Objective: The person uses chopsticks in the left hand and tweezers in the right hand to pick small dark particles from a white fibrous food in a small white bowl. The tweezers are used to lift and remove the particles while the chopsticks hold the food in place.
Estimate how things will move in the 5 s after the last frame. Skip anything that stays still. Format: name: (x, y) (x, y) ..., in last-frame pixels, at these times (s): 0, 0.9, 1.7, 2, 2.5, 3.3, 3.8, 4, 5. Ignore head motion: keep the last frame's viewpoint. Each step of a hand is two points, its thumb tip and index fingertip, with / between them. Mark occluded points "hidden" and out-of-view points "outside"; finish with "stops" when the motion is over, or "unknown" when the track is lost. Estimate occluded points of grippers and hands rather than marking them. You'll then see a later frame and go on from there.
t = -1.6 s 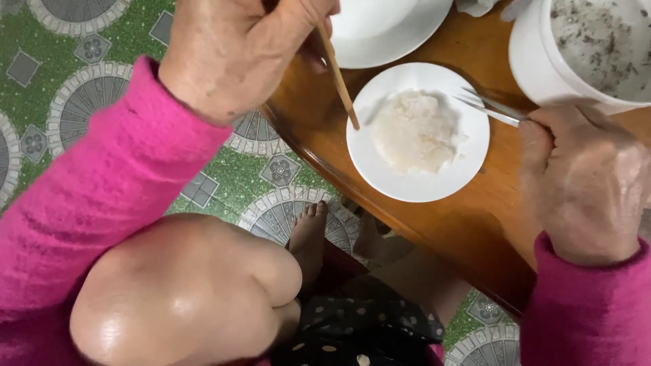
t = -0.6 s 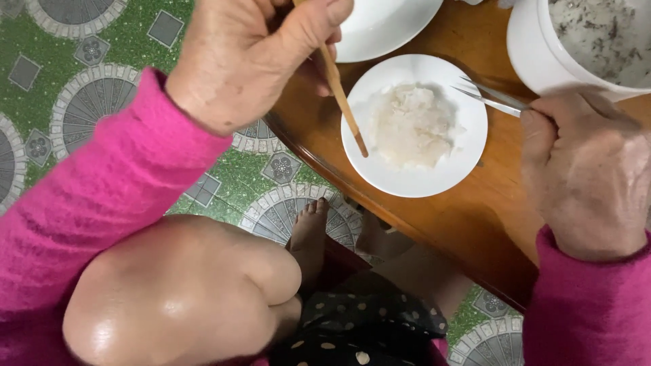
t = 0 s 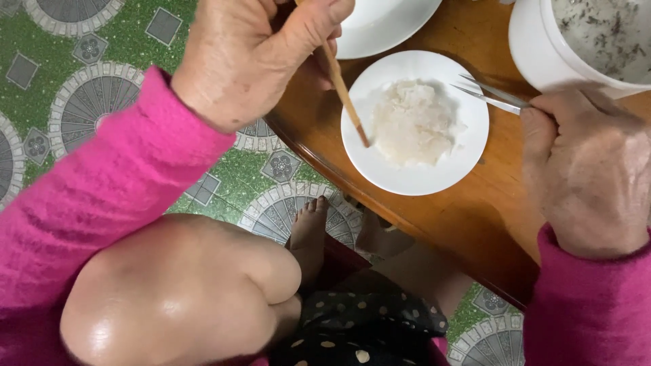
wooden chopstick: (330, 57) (367, 80) (394, 76) (400, 68) (417, 64) (427, 46) (393, 15) outside (328, 10)
metal tweezers: (506, 101) (509, 101) (507, 101) (512, 103) (518, 99) (517, 102) (512, 102) (495, 99) (478, 112)
left hand: (344, 5)/(334, 25) (391, 48)/(379, 68) (428, 64)/(415, 84) (430, 54)/(423, 73) (451, 51)/(442, 67) (461, 36)/(453, 57) outside/(424, 26) outside outside/(354, 15)
right hand: (548, 110)/(534, 117) (546, 107)/(538, 110) (543, 109)/(534, 110) (553, 110)/(538, 117) (560, 112)/(545, 117) (559, 109)/(543, 121) (548, 103)/(533, 119) (519, 103)/(518, 106) (503, 117)/(499, 110)

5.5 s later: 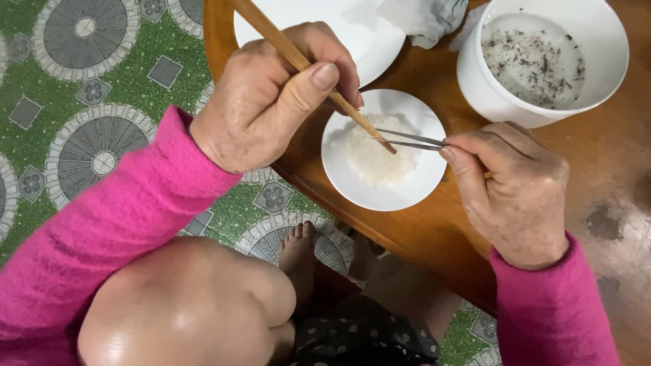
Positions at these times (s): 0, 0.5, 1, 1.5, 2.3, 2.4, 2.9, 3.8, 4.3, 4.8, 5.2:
wooden chopstick: (313, 73) (286, 63) (295, 58) (293, 57) (308, 64) (311, 67) (302, 53) (296, 57) (298, 56) (289, 52) (295, 54)
metal tweezers: (429, 143) (436, 144) (438, 138) (427, 140) (433, 153) (437, 157) (467, 155) (457, 151) (432, 143) (436, 146) (439, 142)
left hand: (331, 67)/(353, 88) (272, 18)/(302, 51) (307, 31)/(309, 53) (296, 17)/(302, 45) (330, 49)/(328, 67) (331, 50)/(331, 67) (323, 36)/(319, 51) (311, 41)/(316, 60) (320, 39)/(323, 62) (290, 13)/(298, 35) (300, 20)/(304, 38)
right hand: (446, 140)/(447, 144) (455, 139)/(459, 146) (455, 140)/(461, 139) (438, 140)/(452, 143) (436, 148)/(454, 161) (446, 151)/(459, 160) (495, 148)/(499, 164) (456, 143)/(458, 153) (441, 144)/(455, 148) (445, 140)/(461, 153) (444, 142)/(457, 144)

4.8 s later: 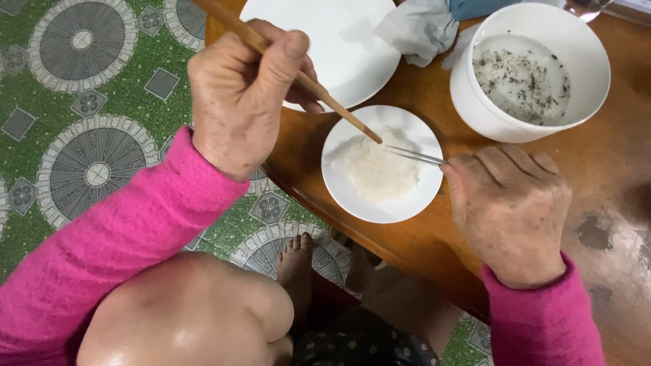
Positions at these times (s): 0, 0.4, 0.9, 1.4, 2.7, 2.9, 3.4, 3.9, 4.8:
wooden chopstick: (295, 73) (300, 75) (312, 79) (317, 78) (311, 78) (306, 77) (319, 84) (298, 75) (305, 81)
metal tweezers: (433, 161) (436, 157) (425, 161) (427, 166) (427, 163) (431, 166) (425, 167) (446, 162) (455, 163)
left hand: (298, 39)/(303, 58) (306, 45)/(308, 60) (309, 35)/(317, 65) (310, 48)/(300, 58) (304, 34)/(292, 48) (302, 36)/(292, 51) (324, 59)/(317, 64) (301, 48)/(295, 53) (315, 58)/(307, 61)
right hand: (442, 155)/(457, 167) (442, 158)/(454, 159) (438, 161)/(451, 169) (436, 160)/(451, 175) (434, 158)/(450, 172) (439, 161)/(452, 175) (434, 163)/(453, 177) (453, 158)/(464, 164) (457, 160)/(473, 161)

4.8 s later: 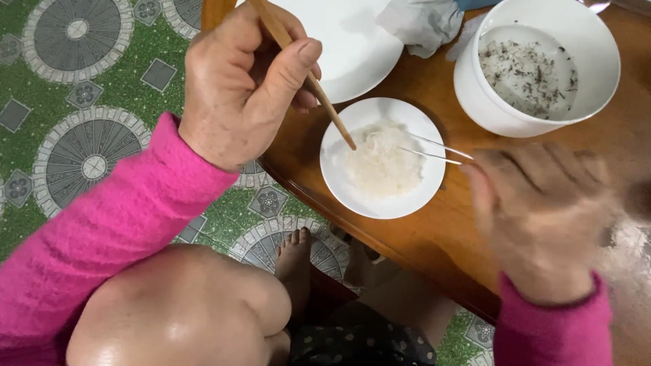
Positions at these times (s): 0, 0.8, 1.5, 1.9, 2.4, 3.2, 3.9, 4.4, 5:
wooden chopstick: (302, 69) (297, 68) (327, 93) (325, 82) (314, 75) (311, 81) (311, 75) (327, 78) (286, 66)
metal tweezers: (457, 157) (478, 179) (459, 191) (440, 180) (443, 176) (434, 161) (432, 159) (435, 158) (445, 165)
left hand: (313, 45)/(304, 48) (308, 45)/(300, 49) (346, 92)/(339, 94) (339, 78)/(336, 77) (322, 57)/(316, 59) (313, 62)/(309, 60) (298, 29)/(294, 45) (339, 51)/(312, 63) (280, 25)/(273, 27)
right hand: (459, 154)/(475, 155) (521, 177)/(512, 196) (479, 186)/(486, 207) (450, 175)/(458, 188) (455, 170)/(461, 184) (447, 160)/(456, 163) (442, 157)/(458, 170) (446, 155)/(458, 168) (461, 156)/(455, 161)

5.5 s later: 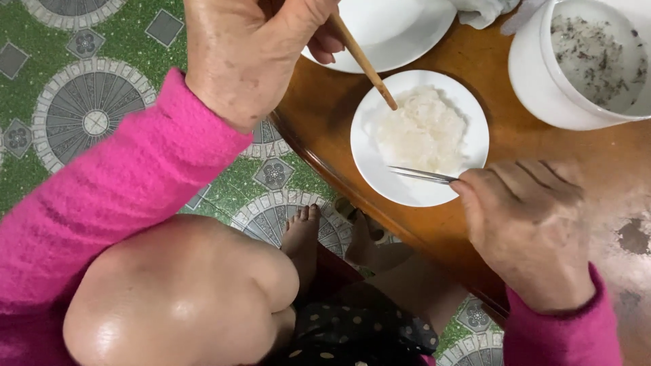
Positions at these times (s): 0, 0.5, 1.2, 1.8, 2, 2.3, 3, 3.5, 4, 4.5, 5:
wooden chopstick: (340, 28) (345, 31) (351, 76) (353, 68) (354, 60) (390, 72) (383, 65) (344, 20) (339, 22) (350, 24) (348, 28)
metal tweezers: (442, 179) (436, 180) (467, 192) (478, 177) (506, 162) (512, 170) (523, 154) (520, 152) (515, 146) (481, 133) (485, 137)
left hand: outside/(331, 2) outside/(334, 2) (376, 58)/(362, 56) (376, 54)/(358, 47) (373, 40)/(361, 36) (407, 59)/(403, 60) (415, 58)/(406, 63) outside/(344, 15) outside/(334, 1) outside/(348, 2) outside/(336, 8)
right hand: (453, 174)/(470, 183) (448, 175)/(462, 188) (485, 189)/(490, 193) (500, 176)/(507, 183) (531, 168)/(537, 169) (554, 171)/(553, 178) (553, 156)/(551, 160) (557, 159)/(546, 161) (540, 151)/(528, 150) (498, 139)/(497, 134) (502, 144)/(500, 139)

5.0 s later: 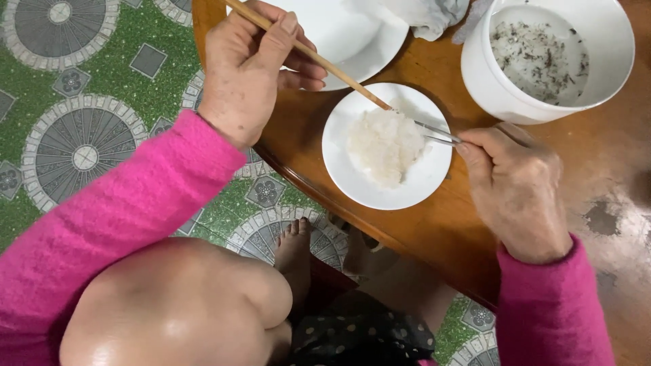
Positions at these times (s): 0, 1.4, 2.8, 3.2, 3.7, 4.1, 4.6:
wooden chopstick: (305, 50) (319, 72) (294, 59) (299, 56) (315, 44) (289, 43) (281, 55)
metal tweezers: (448, 137) (434, 160) (435, 168) (469, 155) (445, 127) (463, 144) (470, 177)
left hand: (293, 20)/(292, 33) (347, 72)/(349, 81) (312, 47)/(305, 54) (310, 38)/(305, 44) (337, 37)/(335, 46) (297, 23)/(295, 31) (293, 36)/(288, 44)
right hand: (464, 142)/(461, 137) (451, 158)/(447, 162) (453, 168)/(453, 174) (498, 159)/(491, 161) (461, 128)/(466, 143) (488, 147)/(487, 155) (507, 178)/(505, 182)

